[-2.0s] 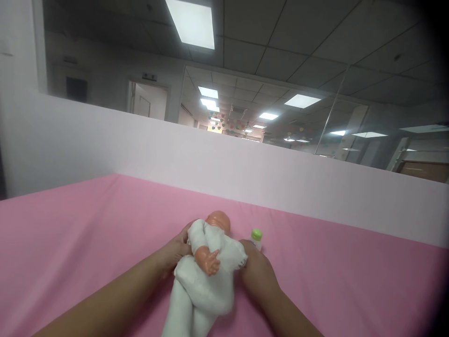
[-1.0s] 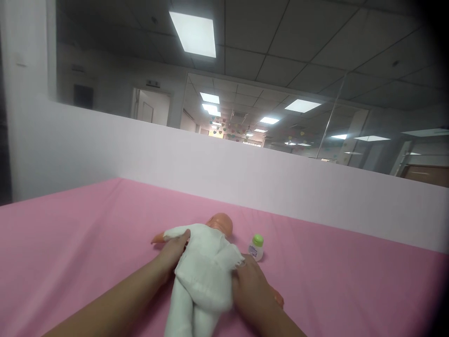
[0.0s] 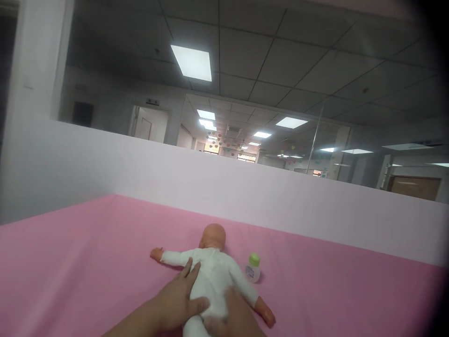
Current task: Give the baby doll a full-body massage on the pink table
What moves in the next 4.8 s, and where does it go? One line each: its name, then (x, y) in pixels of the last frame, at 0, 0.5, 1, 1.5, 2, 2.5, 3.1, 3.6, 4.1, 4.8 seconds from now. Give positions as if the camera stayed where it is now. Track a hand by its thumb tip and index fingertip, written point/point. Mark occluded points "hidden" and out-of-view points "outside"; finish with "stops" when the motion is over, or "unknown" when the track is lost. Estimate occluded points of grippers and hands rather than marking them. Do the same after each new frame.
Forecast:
left hand: (205, 303)/(196, 262) outside/(197, 262) (196, 318)/(200, 264) (213, 313)/(216, 294) (216, 317)/(216, 307) (214, 316)/(212, 316) (215, 312)/(213, 306) (216, 323)/(213, 325) (215, 313)/(214, 313) (214, 308)/(217, 304)
right hand: (211, 324)/(217, 287) (221, 329)/(215, 288) (224, 314)/(222, 293) (228, 314)/(226, 298) (226, 317)/(225, 309) (228, 319)/(225, 319) (225, 312)/(221, 303) (224, 319)/(223, 325) (222, 313)/(215, 311) (223, 310)/(216, 294)

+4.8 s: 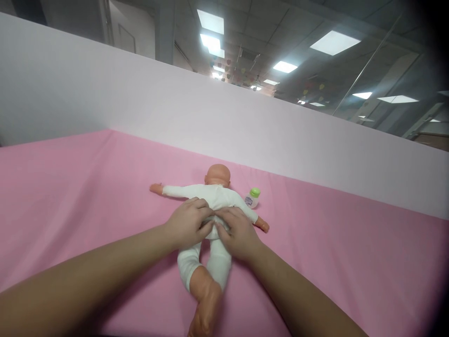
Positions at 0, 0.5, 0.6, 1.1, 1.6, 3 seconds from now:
baby doll with white cloth body: (213, 210) (213, 210) (213, 213) (212, 222) stops
left hand: (211, 222)/(214, 220) (210, 222)/(214, 216) (211, 226)/(215, 221) (212, 221)/(216, 216) (213, 224)/(219, 210) (215, 224)/(220, 202)
right hand: (219, 224)/(213, 214) (218, 224)/(214, 211) (219, 226)/(214, 219) (221, 224)/(216, 217) (218, 224)/(212, 212) (217, 223)/(219, 202)

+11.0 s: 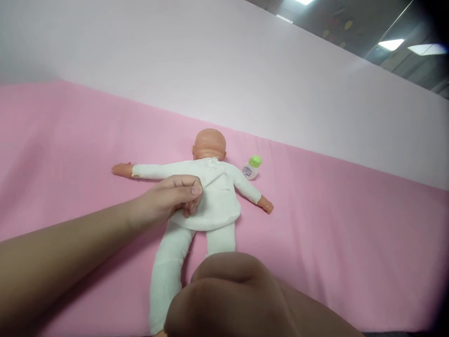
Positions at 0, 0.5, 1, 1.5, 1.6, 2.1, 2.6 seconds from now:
left hand: (208, 190)/(197, 204) (207, 194)/(195, 206) (206, 192)/(196, 205) (205, 198)/(194, 215) (204, 200)/(194, 219) stops

